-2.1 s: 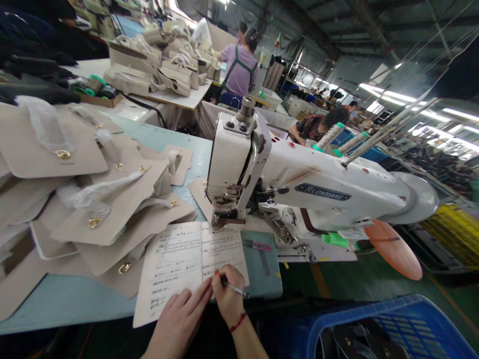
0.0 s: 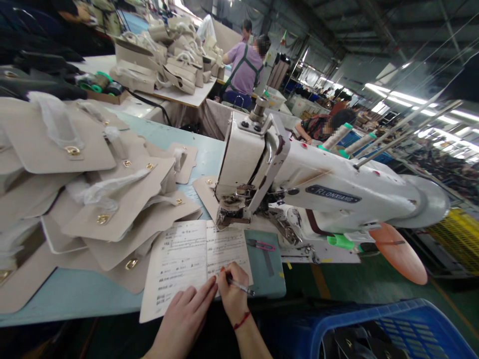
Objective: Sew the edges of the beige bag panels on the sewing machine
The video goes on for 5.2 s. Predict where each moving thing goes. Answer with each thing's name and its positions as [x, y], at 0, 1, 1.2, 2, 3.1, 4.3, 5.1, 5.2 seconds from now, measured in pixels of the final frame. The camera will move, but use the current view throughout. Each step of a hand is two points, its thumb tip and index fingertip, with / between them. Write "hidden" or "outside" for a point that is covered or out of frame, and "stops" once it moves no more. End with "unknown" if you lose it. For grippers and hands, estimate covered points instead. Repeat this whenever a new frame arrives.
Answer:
pen with black grip: [238, 284] [255, 297] [255, 315] [233, 331] [262, 309] [272, 281] [272, 299] [273, 299]
open paper notebook: [200, 264] [200, 264] [200, 264] [200, 264] [199, 268] [198, 266] [196, 279] [195, 278]
left hand: [199, 304]/[217, 285] [199, 317]/[217, 298] [202, 315]/[203, 286] [208, 337]/[209, 298] [208, 319]/[215, 298] [214, 287]/[217, 269] [212, 305]/[214, 284] [211, 306]/[214, 284]
right hand: [224, 269]/[223, 281] [249, 284]/[240, 283] [245, 303]/[243, 309] [217, 327]/[217, 337] [255, 298]/[248, 300] [258, 264]/[256, 262] [259, 284]/[256, 282] [259, 285]/[256, 283]

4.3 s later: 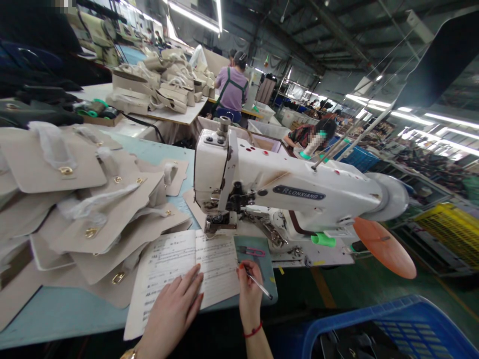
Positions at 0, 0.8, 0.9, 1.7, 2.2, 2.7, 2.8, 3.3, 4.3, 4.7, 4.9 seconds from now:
pen with black grip: [257, 282] [257, 299] [257, 300] [260, 297] [245, 292] [232, 279] [232, 278] [239, 282] [221, 279] stops
open paper notebook: [187, 276] [184, 290] stops
left hand: [200, 293]/[204, 275] [197, 312]/[201, 291] [196, 313]/[201, 290] [192, 323]/[199, 291] [198, 316]/[202, 287] [191, 315]/[201, 285] [191, 314]/[201, 285] [192, 313]/[200, 283] stops
right hand: [242, 266]/[242, 265] [243, 286]/[241, 285] [243, 286]/[241, 285] [247, 280]/[247, 273] [228, 275]/[228, 274] [218, 263]/[219, 266] [219, 263]/[221, 262] [232, 262]/[234, 258] [206, 265]/[205, 275] stops

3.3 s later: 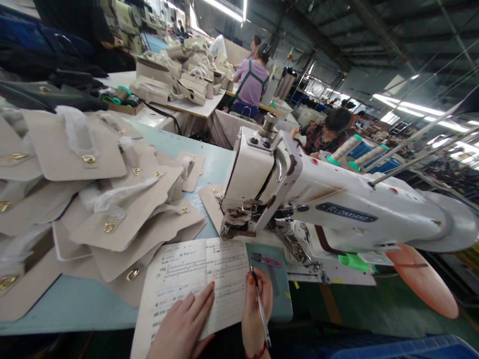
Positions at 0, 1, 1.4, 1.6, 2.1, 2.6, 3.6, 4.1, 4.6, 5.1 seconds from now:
pen with black grip: [260, 303] [239, 295] [238, 295] [240, 295] [240, 295] [251, 296] [253, 298] [252, 305] [248, 304] [238, 302]
right hand: [252, 278]/[254, 272] [223, 276]/[221, 287] [223, 277]/[221, 288] [223, 277]/[223, 288] [224, 278]/[223, 288] [232, 276]/[230, 284] [246, 277]/[245, 270] [243, 281]/[243, 276] [236, 283]/[235, 283] [221, 282]/[221, 289]

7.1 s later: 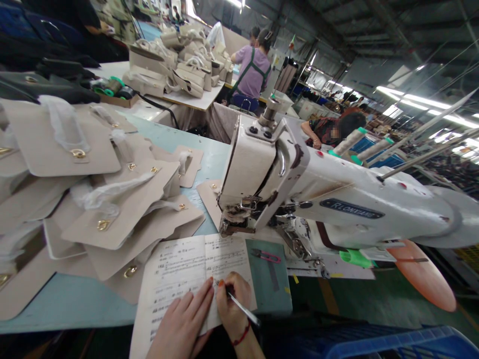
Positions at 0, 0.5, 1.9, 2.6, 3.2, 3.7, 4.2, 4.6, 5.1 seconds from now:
pen with black grip: [239, 304] [239, 304] [232, 290] stops
right hand: [225, 281]/[223, 291] [225, 281]/[223, 291] [219, 274]/[218, 283] stops

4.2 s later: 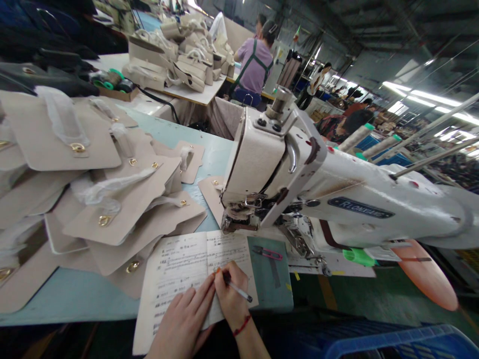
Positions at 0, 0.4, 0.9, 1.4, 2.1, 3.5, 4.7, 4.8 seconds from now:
pen with black grip: [235, 286] [236, 287] [235, 287] [235, 287] [241, 289] outside outside outside
left hand: [200, 317]/[217, 285] [201, 316]/[217, 284] [201, 316]/[217, 284] [199, 316]/[216, 285] [202, 315]/[216, 285] outside/[195, 324] outside/[210, 348] outside/[212, 336]
right hand: [222, 270]/[220, 280] [222, 269]/[221, 279] [222, 269]/[221, 278] [222, 270]/[221, 279] [225, 269]/[225, 278] outside outside outside

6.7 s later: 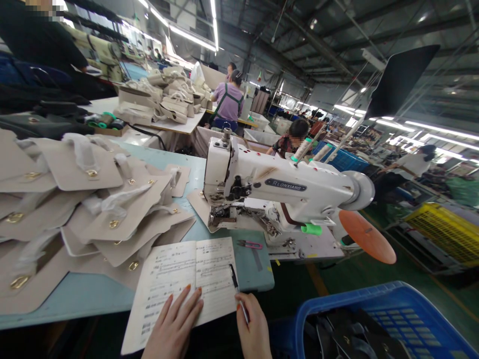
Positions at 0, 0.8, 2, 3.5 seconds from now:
pen with black grip: [239, 293] [235, 297] [237, 296] [216, 298]
right hand: [242, 306]/[234, 297] [236, 316]/[229, 306] [237, 310]/[234, 306] [214, 321]/[212, 307]

